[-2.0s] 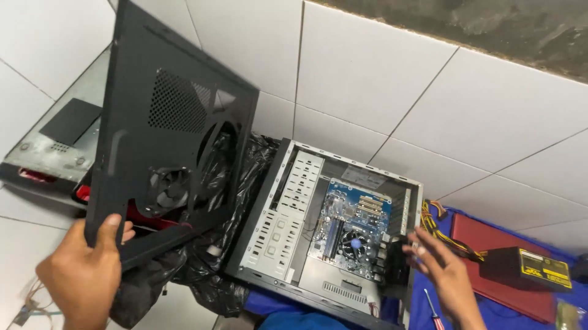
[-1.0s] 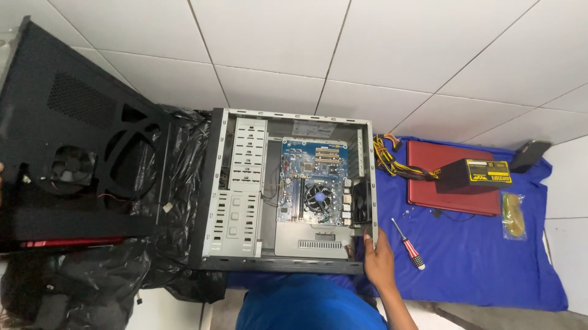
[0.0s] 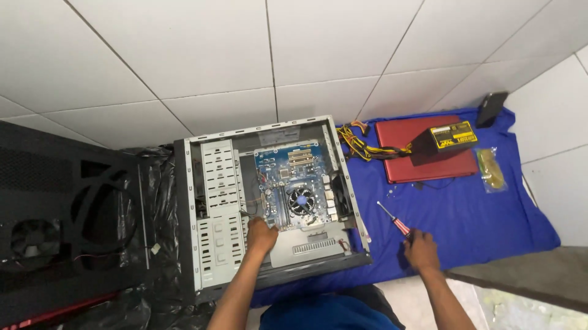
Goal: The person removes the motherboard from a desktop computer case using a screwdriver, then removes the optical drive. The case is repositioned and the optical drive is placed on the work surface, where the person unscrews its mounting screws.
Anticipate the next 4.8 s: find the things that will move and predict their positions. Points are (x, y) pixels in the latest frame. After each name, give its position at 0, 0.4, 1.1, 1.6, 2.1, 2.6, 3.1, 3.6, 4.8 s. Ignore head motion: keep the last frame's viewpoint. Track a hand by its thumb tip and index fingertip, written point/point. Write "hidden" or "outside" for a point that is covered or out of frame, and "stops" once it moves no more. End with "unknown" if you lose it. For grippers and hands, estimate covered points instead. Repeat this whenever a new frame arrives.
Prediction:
red and white handled screwdriver: (397, 222) (398, 221) (364, 199) (337, 219) (333, 219) (332, 219) (331, 219) (331, 220) (324, 223)
left hand: (275, 226)/(263, 221) (273, 226)/(273, 214) (265, 230)/(263, 227) (266, 231)/(264, 228) (268, 232)/(265, 229) (267, 232)/(265, 229) (267, 231)/(265, 228) (266, 231)/(264, 228) (301, 216)/(299, 213)
right hand: (404, 240)/(412, 229) (400, 237)/(405, 227) (367, 205)/(370, 190) (338, 224)/(335, 211) (338, 225)/(332, 213) (337, 226)/(332, 214) (338, 227)/(332, 215) (336, 226)/(331, 214) (336, 222)/(323, 220)

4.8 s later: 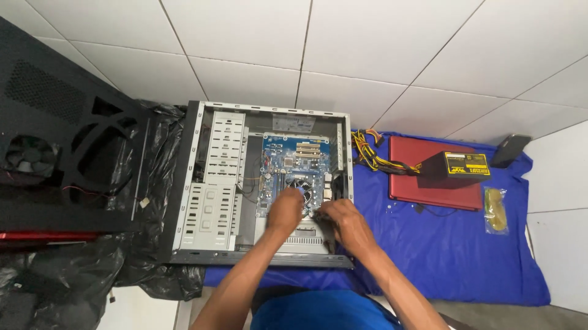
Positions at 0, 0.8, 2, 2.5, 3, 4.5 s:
red and white handled screwdriver: (321, 215) (315, 206) hidden hidden hidden (386, 222)
left hand: (297, 208)/(296, 204) (315, 216)/(315, 214) (315, 214)/(320, 203) (317, 214)/(318, 205) (295, 191)/(304, 186) (270, 181)/(257, 183)
right hand: (332, 220)/(320, 214) (325, 220)/(312, 205) (326, 215)/(316, 200) (314, 216)/(320, 204) (332, 219)/(318, 211) (392, 228)/(394, 227)

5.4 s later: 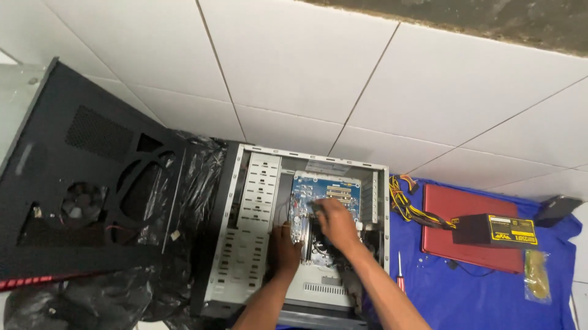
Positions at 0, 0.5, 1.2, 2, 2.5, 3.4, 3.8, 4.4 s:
thin front-panel wires: (290, 220) (290, 208) (291, 205) (294, 246) (269, 248) (289, 254) stops
left hand: (301, 243)/(288, 224) (300, 248)/(286, 224) (298, 250)/(286, 225) (291, 275)/(286, 246) (272, 297)/(271, 291) (301, 227)/(285, 223) (292, 216)/(285, 225) (296, 228)/(297, 237)
right hand: (320, 214)/(316, 206) (301, 198)/(288, 189) (300, 193)/(294, 192) (311, 259)/(307, 258) (316, 280)/(318, 271) (340, 267)/(336, 262) (346, 262)/(344, 261) (339, 273)/(340, 276)

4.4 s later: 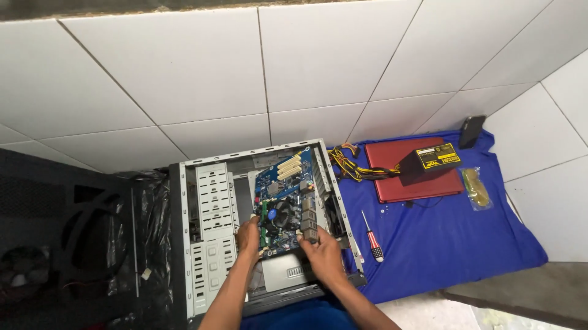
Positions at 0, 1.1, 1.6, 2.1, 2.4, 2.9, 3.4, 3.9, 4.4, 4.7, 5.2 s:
red and white handled screwdriver: (372, 238) (372, 238) (372, 238) (372, 238) (372, 238) (372, 238) (372, 238) (372, 238) (389, 230) (393, 233) (389, 226)
blue motherboard with cooler: (286, 204) (403, 185) (442, 265) (433, 264) (428, 263) (427, 256) (418, 255) (438, 242) stops
left hand: (256, 218)/(261, 226) (366, 239)/(360, 228) (365, 249)/(365, 240) (346, 246)/(343, 239) (353, 236)/(344, 226) (352, 232)/(345, 224) (349, 230)/(343, 224) (350, 230)/(344, 222) stops
right hand: (300, 238)/(302, 241) (475, 231)/(465, 217) (481, 299)/(487, 290) unknown

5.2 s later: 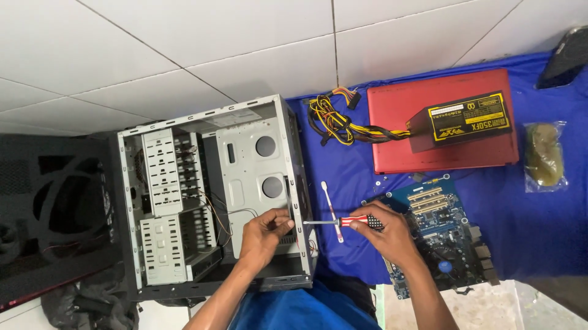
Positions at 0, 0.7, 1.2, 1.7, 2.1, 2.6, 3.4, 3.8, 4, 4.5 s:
red and white handled screwdriver: (349, 222) (347, 223) (347, 219) (348, 216) (348, 216) (348, 223) (350, 227) (331, 221) (316, 216) (343, 211)
left hand: (293, 223)/(294, 214) (294, 222)/(295, 214) (293, 224)/(294, 214) (305, 235)/(288, 211) (305, 236)/(291, 214) (306, 237)/(291, 214) (305, 240)/(288, 217) (302, 241)/(286, 217) (302, 242)/(286, 217) (290, 217)/(292, 215)
right hand: (351, 224)/(351, 217) (355, 216)/(354, 215) (356, 218)/(357, 215) (355, 219)/(359, 208) (356, 217)/(358, 208) (359, 217)/(361, 219) (352, 237)/(348, 220) (315, 231)/(316, 228) (300, 223)/(303, 226) (334, 221)/(336, 216)

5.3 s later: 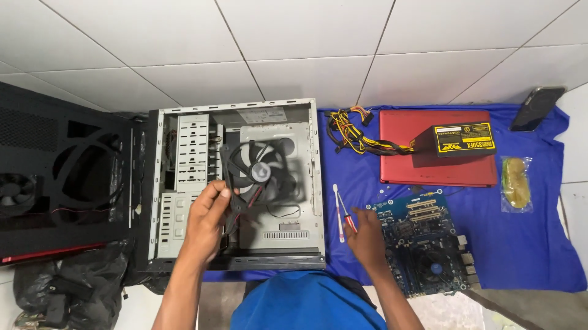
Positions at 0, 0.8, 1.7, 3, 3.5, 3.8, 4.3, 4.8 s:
open desktop computer case: (234, 185) (234, 185) (234, 185) (230, 178) (221, 175) (138, 174) (89, 176) (77, 179)
black case fan: (259, 172) (458, 201) (372, 211) stops
left hand: (231, 190)/(242, 190) (358, 261)/(364, 240) (123, 214)/(125, 209) (152, 173)/(172, 174) (123, 186)/(133, 180) outside/(18, 182) outside outside
right hand: (345, 225)/(352, 208) (474, 225)/(478, 206) (355, 206)/(363, 188) (314, 185)/(324, 195) (319, 195)/(325, 199) (252, 185)/(255, 184) (208, 180)/(209, 180) (187, 194)/(206, 179)

